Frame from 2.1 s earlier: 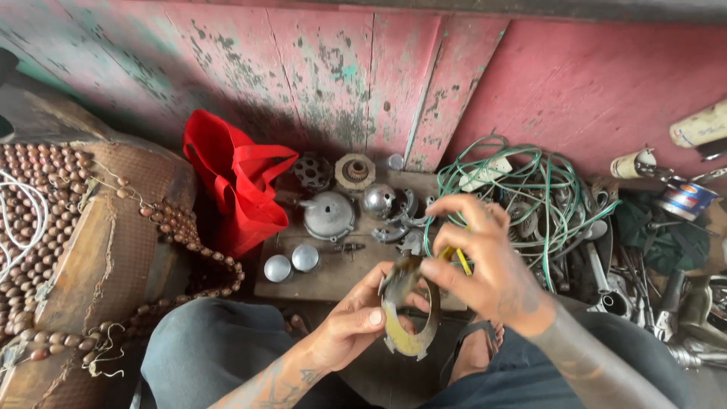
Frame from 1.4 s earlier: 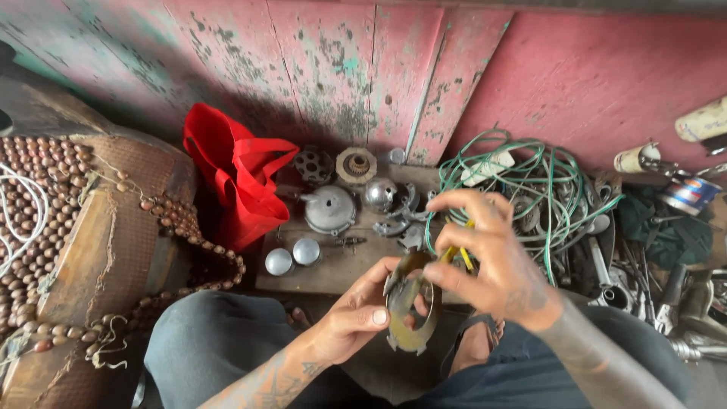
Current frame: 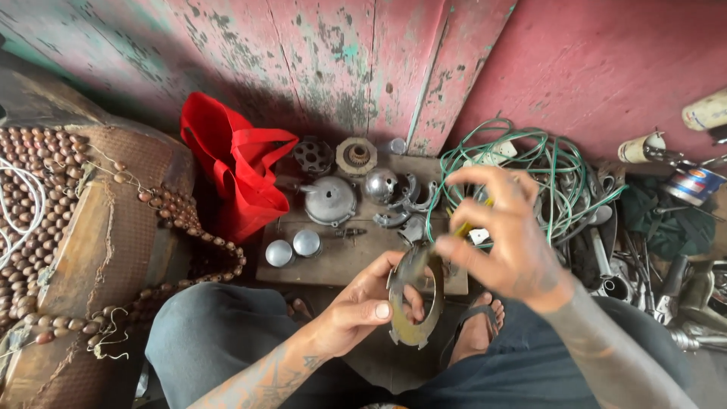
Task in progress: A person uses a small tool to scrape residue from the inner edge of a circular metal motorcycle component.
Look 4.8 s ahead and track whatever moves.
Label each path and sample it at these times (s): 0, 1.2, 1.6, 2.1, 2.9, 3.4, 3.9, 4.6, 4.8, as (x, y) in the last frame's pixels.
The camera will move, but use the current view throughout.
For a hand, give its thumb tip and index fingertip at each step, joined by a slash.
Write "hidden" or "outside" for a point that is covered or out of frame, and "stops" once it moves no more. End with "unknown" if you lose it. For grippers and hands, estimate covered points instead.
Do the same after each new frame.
yellow-handled wire brush: (459, 232) (467, 218) (452, 236) (464, 219) (447, 244) (465, 219) (449, 245) (457, 231) (447, 246)
left hand: (391, 311)/(417, 265) (386, 302)/(407, 263) (385, 301)/(415, 262) (386, 300)/(412, 264) (385, 296)/(414, 261) stops
right hand: (440, 245)/(456, 239) (446, 227)/(464, 231) (431, 250)/(450, 248) (444, 227)/(461, 229) (428, 258)/(445, 254) (443, 226)/(463, 229) (429, 260)/(447, 251) (438, 244)/(453, 240) (429, 257)/(448, 252)

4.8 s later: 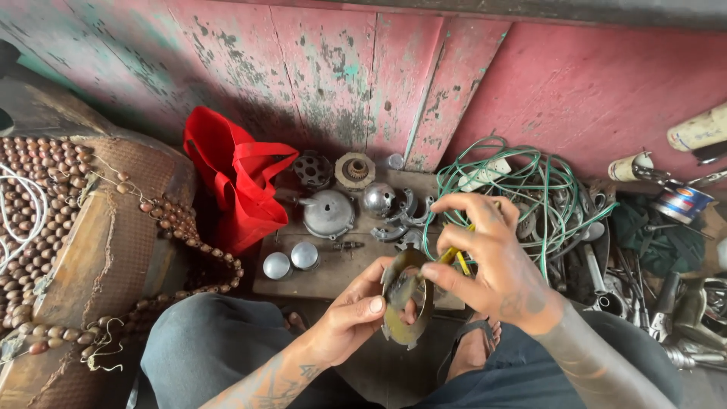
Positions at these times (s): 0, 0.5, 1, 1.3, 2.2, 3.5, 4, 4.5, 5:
yellow-handled wire brush: (445, 258) (458, 236) (456, 238) (453, 245) (451, 248) (452, 240) (442, 254) (455, 232) (443, 248)
left hand: (382, 303)/(414, 272) (383, 307)/(408, 273) (383, 305)/(411, 275) (382, 305)/(410, 277) (383, 300)/(414, 273) (377, 294)/(407, 270) (376, 292)/(411, 269) stops
right hand: (428, 269)/(446, 264) (437, 247)/(457, 248) (436, 249)/(454, 251) (431, 257)/(451, 252) (430, 261)/(451, 256) (433, 250)/(451, 250) (423, 266)/(442, 260) (434, 240)/(455, 240) (422, 260)/(443, 254)

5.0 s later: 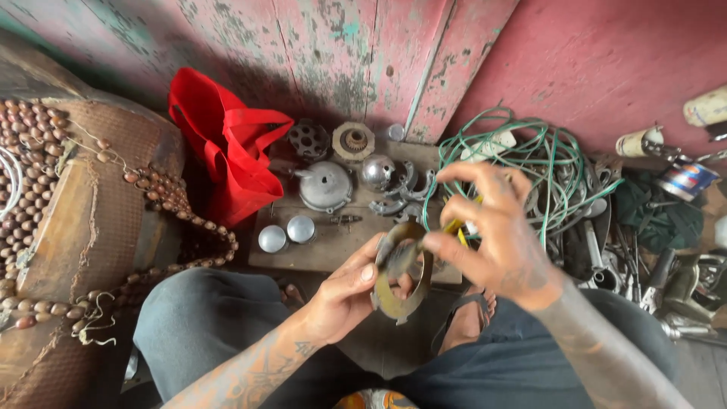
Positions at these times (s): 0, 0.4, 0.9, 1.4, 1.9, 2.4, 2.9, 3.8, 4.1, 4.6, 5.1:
circular metal clutch plate: (402, 273) (406, 273) (404, 272) (403, 273) (400, 273) (403, 273) (403, 272) (404, 279) (412, 289) (405, 293) (395, 235)
yellow-handled wire brush: (450, 227) (463, 207) (447, 234) (459, 210) (449, 229) (460, 214) (453, 228) (452, 242) (467, 255) (564, 277) (526, 258)
left hand: (374, 271)/(411, 245) (379, 271)/(411, 247) (377, 271)/(413, 249) (378, 269)/(406, 247) (375, 271)/(412, 247) (376, 269)/(408, 253) (378, 271)/(415, 243) (376, 275)/(413, 255) (385, 286)/(422, 260) (363, 278)/(424, 261) (344, 230)/(409, 199)
right hand: (428, 240)/(448, 233) (441, 216)/(459, 214) (427, 247)/(444, 238) (435, 222)/(458, 220) (427, 242)/(447, 234) (437, 226)/(457, 226) (430, 243)/(450, 234) (430, 255)/(456, 244) (445, 269)/(466, 263) (534, 279)/(550, 285) (538, 247)/(530, 271)

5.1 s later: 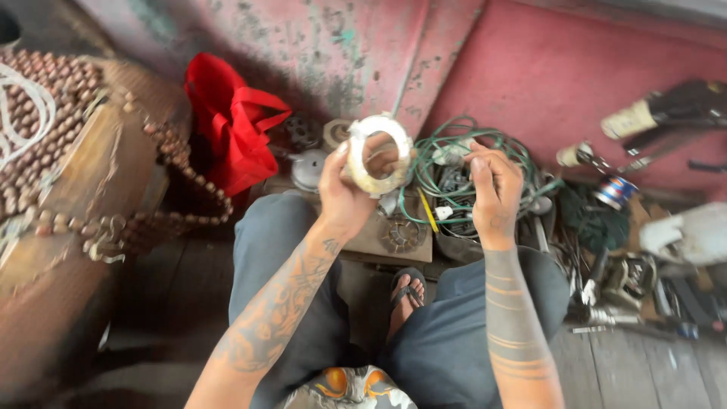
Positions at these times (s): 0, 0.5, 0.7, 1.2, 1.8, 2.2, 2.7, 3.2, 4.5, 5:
circular metal clutch plate: (379, 155) (393, 152) (396, 155) (410, 189) (421, 154) (411, 155) (406, 165) (434, 152) (413, 137) (413, 129)
yellow-handled wire brush: (471, 170) (439, 166) (430, 185) (441, 186) (463, 155) (451, 150) (455, 156) (480, 136) (430, 121) (411, 131)
left hand: (343, 143)/(391, 131) (364, 152)/(397, 134) (371, 158)/(400, 141) (385, 172)/(419, 179) (315, 363)/(306, 369) (331, 274)/(324, 278) (326, 276)/(317, 266) (425, 128)/(443, 121) (386, 116)/(424, 126) (391, 94)/(424, 110)
right hand: (478, 156)/(475, 185) (438, 159)/(443, 179) (412, 180)/(426, 194) (432, 187)/(436, 190) (444, 149)/(459, 167) (433, 141)/(445, 153) (433, 149)/(450, 167) (455, 131)/(454, 142) (439, 124)/(435, 101) (420, 131)/(406, 117)

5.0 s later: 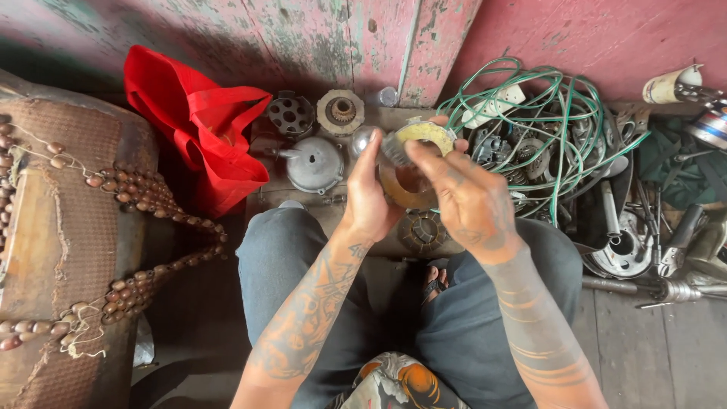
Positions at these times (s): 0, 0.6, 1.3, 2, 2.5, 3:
circular metal clutch plate: (419, 166) (405, 171) (398, 168) (387, 182) (394, 175) (387, 176)
yellow-handled wire brush: (418, 168) (412, 172) (394, 186) (402, 182) (404, 195) (398, 200)
left hand: (379, 116)/(436, 129) (362, 128)/(419, 130) (357, 140)/(392, 134) (348, 142)/(411, 142) (349, 144)/(400, 141) (352, 137)/(405, 132)
right hand: (432, 167)/(407, 146) (428, 168)/(399, 142) (406, 182)/(377, 159) (419, 181)/(394, 162) (416, 190)/(385, 170) (420, 199)/(389, 179)

